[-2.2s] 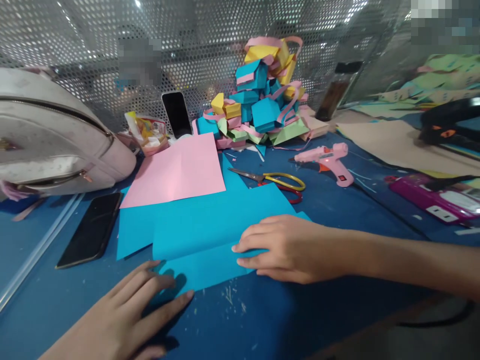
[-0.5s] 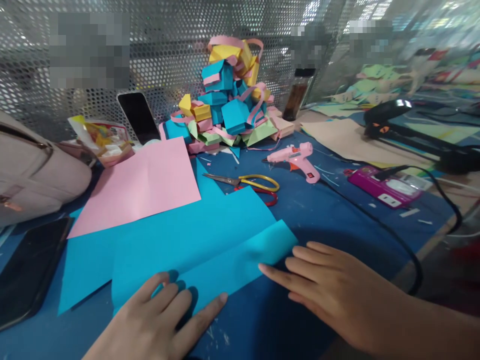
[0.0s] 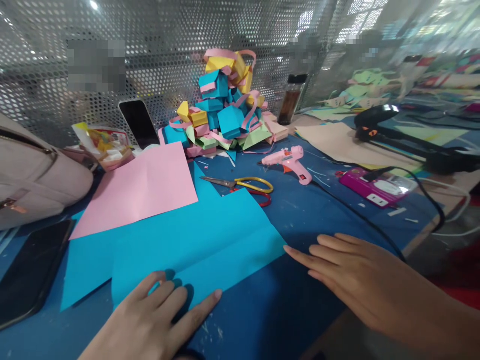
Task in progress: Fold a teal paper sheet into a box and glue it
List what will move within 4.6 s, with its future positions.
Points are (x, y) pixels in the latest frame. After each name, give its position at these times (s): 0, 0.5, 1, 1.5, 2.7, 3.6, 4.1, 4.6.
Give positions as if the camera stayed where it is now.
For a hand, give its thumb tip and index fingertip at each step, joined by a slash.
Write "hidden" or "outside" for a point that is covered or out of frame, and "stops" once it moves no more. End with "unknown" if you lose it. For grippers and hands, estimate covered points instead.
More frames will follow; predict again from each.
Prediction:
folded teal paper sheet: (197, 250) (195, 255) (216, 339) (180, 316) (206, 278) (202, 288) (208, 286) (207, 289)
left hand: outside/(220, 292) (190, 325)/(215, 285) (154, 290)/(173, 293) (138, 226)/(169, 207) unknown
right hand: (315, 267)/(285, 254) (299, 237)/(284, 237) (255, 247)/(211, 210) (227, 226)/(226, 221) (212, 298)/(200, 248) (260, 308)/(232, 236) (282, 286)/(259, 224) (288, 283)/(273, 224)

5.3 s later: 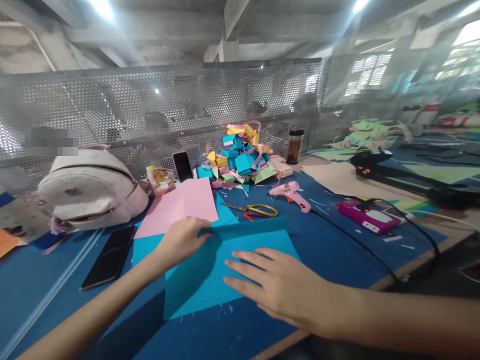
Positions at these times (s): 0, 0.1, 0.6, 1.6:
folded teal paper sheet: (221, 265) (224, 259) (229, 267) (214, 254)
left hand: (209, 232)/(208, 236) (209, 227)/(203, 233) (211, 239)/(205, 247) (204, 243)/(213, 231)
right hand: (252, 297)/(227, 280) (249, 286)/(224, 277) (258, 278)/(258, 285) (236, 241)/(239, 243)

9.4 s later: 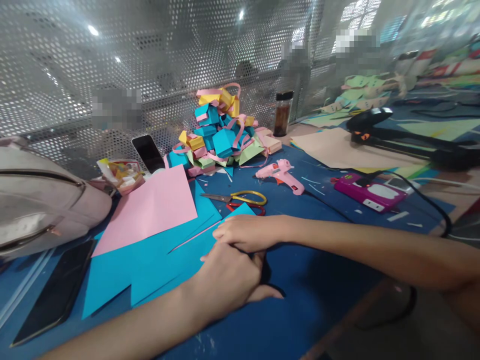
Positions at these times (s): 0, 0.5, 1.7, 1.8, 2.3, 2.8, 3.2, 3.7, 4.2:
folded teal paper sheet: (193, 258) (192, 257) (179, 263) (179, 263) (182, 263) (185, 269) (179, 267) (186, 262) (186, 270)
left hand: (286, 300)/(254, 259) (293, 288)/(277, 237) (142, 270)/(151, 259) (140, 270)/(149, 256) (154, 266)/(167, 256) (166, 288)/(185, 267) (167, 297)/(188, 275) (160, 297)/(183, 272) (161, 301)/(183, 276)
right hand: (227, 243)/(230, 254) (228, 245)/(220, 253) (221, 223)/(218, 223) (225, 225)/(220, 220) (227, 227)/(220, 230) (213, 268)/(198, 254) (214, 266)/(197, 268) (210, 252)/(201, 253) (210, 258)/(202, 258)

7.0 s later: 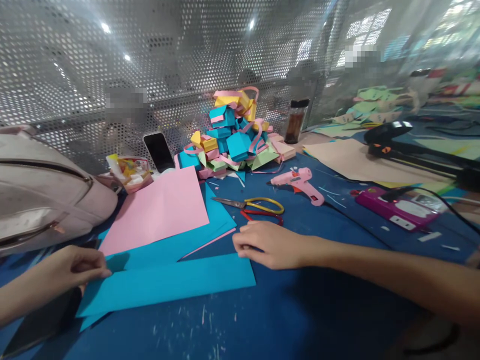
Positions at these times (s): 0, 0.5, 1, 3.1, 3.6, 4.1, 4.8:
folded teal paper sheet: (174, 281) (177, 286) (182, 283) (177, 287) stops
left hand: (123, 258)/(104, 277) (117, 268)/(116, 280) unknown
right hand: (242, 249)/(248, 255) (243, 260)/(238, 259) (247, 263)/(223, 268) (243, 263)/(220, 270) (245, 265)/(222, 269) stops

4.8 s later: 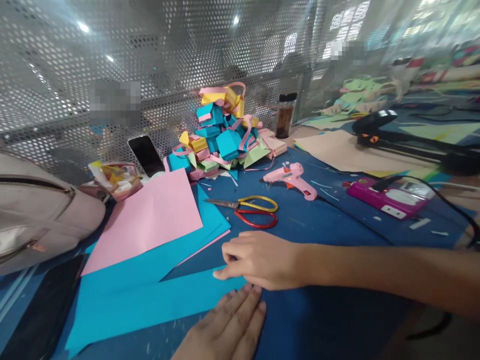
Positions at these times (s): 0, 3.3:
folded teal paper sheet: (167, 302) (207, 292)
right hand: (239, 272)/(219, 277) (241, 303)/(206, 265)

